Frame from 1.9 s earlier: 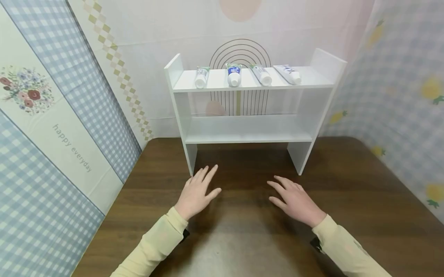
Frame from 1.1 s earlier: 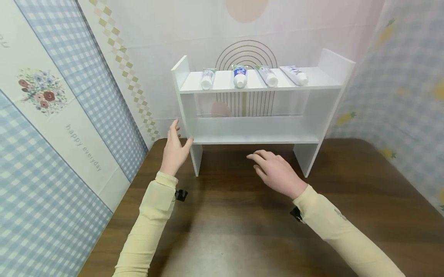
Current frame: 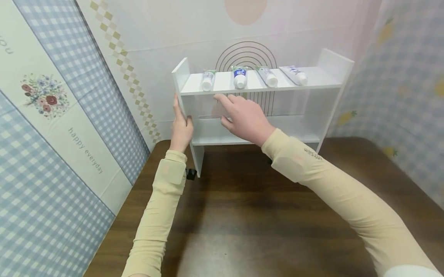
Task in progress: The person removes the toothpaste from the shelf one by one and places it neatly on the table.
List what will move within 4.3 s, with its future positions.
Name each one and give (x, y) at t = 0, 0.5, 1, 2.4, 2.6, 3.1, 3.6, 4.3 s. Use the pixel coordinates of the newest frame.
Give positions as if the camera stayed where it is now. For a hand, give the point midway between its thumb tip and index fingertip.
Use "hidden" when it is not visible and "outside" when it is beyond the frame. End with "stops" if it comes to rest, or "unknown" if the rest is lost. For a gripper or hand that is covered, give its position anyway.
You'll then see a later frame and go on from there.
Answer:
green and white toothpaste tube: (207, 80) (207, 80) (205, 76) (205, 97) (212, 103) (222, 148) (229, 167) (232, 186)
right hand: (221, 107) (208, 92) (206, 90) (210, 106) (217, 112) (230, 152) (233, 168) (234, 187)

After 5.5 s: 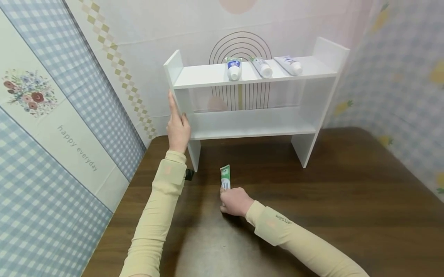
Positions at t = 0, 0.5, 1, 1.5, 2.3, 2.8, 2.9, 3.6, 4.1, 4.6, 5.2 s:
blue and green toothpaste tube: (234, 69) (234, 69) (234, 69) (234, 69) (233, 64) (237, 67) (236, 69) (234, 79) (233, 95) (229, 131) (240, 153)
right hand: (224, 198) (222, 179) (228, 114) (230, 78) (230, 69) (230, 74) (233, 77) (235, 95) (236, 113) (235, 143) (245, 162)

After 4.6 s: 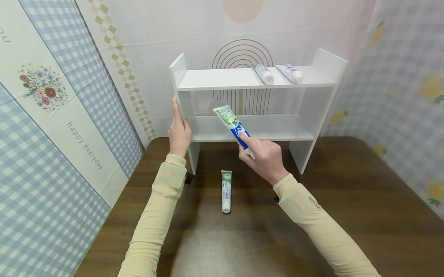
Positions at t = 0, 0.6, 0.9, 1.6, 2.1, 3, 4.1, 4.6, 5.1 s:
blue and green toothpaste tube: (237, 130) (246, 151) (254, 161) (260, 177) (255, 180) (253, 188) stops
right hand: (241, 141) (250, 159) (257, 166) (262, 179) (256, 187) (253, 197) (262, 152) (269, 90) (266, 87)

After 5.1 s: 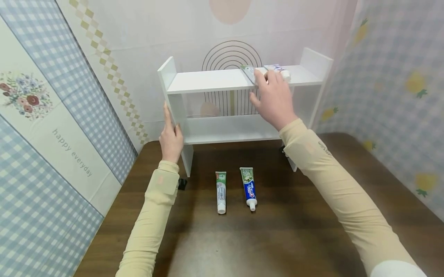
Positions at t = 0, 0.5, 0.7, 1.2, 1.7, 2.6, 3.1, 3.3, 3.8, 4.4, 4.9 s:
green and white toothpaste tube: (252, 74) (251, 75) (250, 75) (251, 78) (251, 79) (251, 91) (253, 98) (253, 100) (257, 113) (259, 143) (261, 153)
right hand: (255, 83) (255, 77) (254, 80) (254, 81) (256, 88) (256, 106) (257, 114) (257, 117) (261, 130) (265, 152) (267, 161)

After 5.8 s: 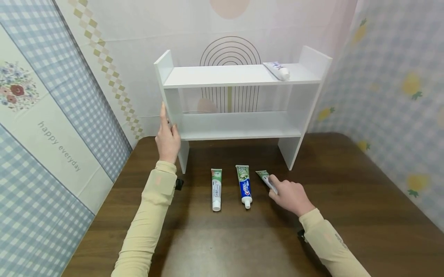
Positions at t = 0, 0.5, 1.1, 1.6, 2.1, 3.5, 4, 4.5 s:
white toothpaste tube with purple-blue lettering: (277, 71) (277, 71) (277, 71) (277, 71) (277, 71) (278, 71) (284, 75) (288, 78)
right hand: (273, 186) (270, 189) (269, 189) (270, 164) (285, 96) (285, 76) (288, 83) (292, 89)

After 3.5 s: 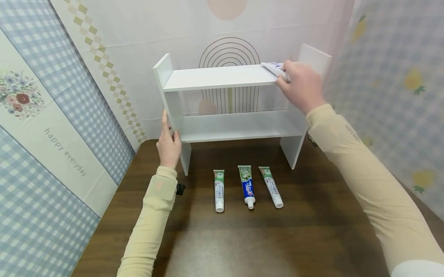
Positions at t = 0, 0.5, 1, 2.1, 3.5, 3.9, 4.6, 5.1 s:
white toothpaste tube with purple-blue lettering: (276, 70) (282, 74) (286, 77) (296, 95) (299, 129) (295, 139) (297, 160) (294, 173)
right hand: (284, 75) (287, 82) (291, 88) (301, 109) (308, 140) (304, 147) (304, 165) (299, 174)

